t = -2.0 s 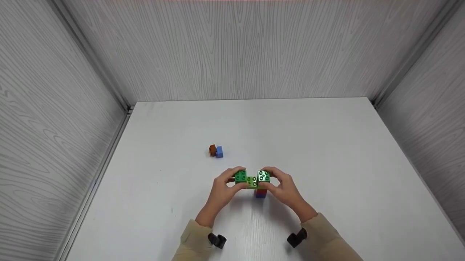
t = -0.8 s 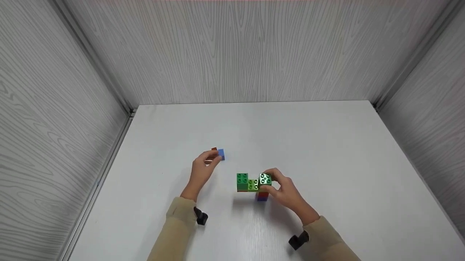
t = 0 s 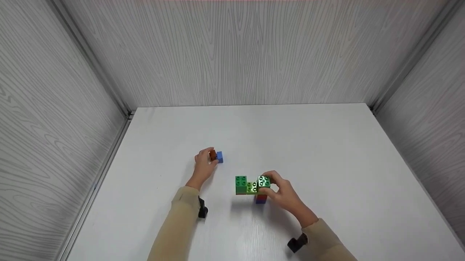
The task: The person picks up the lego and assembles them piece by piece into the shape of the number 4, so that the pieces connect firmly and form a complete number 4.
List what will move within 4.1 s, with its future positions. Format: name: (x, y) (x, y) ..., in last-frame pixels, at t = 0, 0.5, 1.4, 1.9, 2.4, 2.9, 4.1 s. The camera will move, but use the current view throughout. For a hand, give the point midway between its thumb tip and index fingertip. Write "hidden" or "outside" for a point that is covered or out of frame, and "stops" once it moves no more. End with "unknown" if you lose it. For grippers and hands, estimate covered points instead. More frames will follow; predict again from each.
brown lego brick: (213, 154) (213, 155) (208, 156) (206, 158) (212, 158) (216, 163) (235, 176)
left hand: (213, 150) (214, 150) (210, 152) (209, 152) (214, 154) (218, 158) (235, 172)

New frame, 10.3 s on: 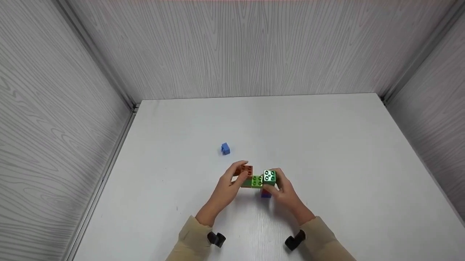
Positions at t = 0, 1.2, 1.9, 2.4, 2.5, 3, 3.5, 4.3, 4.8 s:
left hand: (245, 164) (240, 163) (231, 156) (226, 146) (226, 145) (223, 144) (224, 144) (222, 143) (229, 141)

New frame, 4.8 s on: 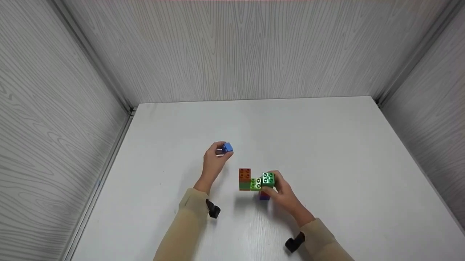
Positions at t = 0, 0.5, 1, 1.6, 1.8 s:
light blue lego brick: (227, 148) (239, 149) (250, 152) (263, 164) (266, 169)
left hand: (227, 144) (238, 145) (249, 148) (264, 161) (266, 165)

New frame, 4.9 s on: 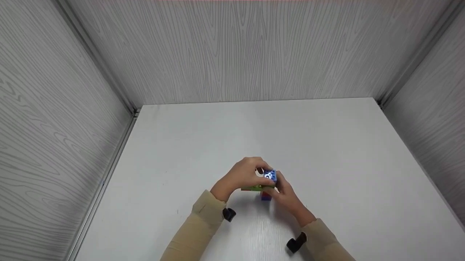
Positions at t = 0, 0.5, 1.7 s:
green lego brick: hidden (272, 181) (264, 169)
light blue lego brick: (270, 176) (270, 172) (263, 160)
multicolored lego assembly: (257, 188) (258, 185) (255, 179)
left hand: (270, 174) (265, 168) (243, 158)

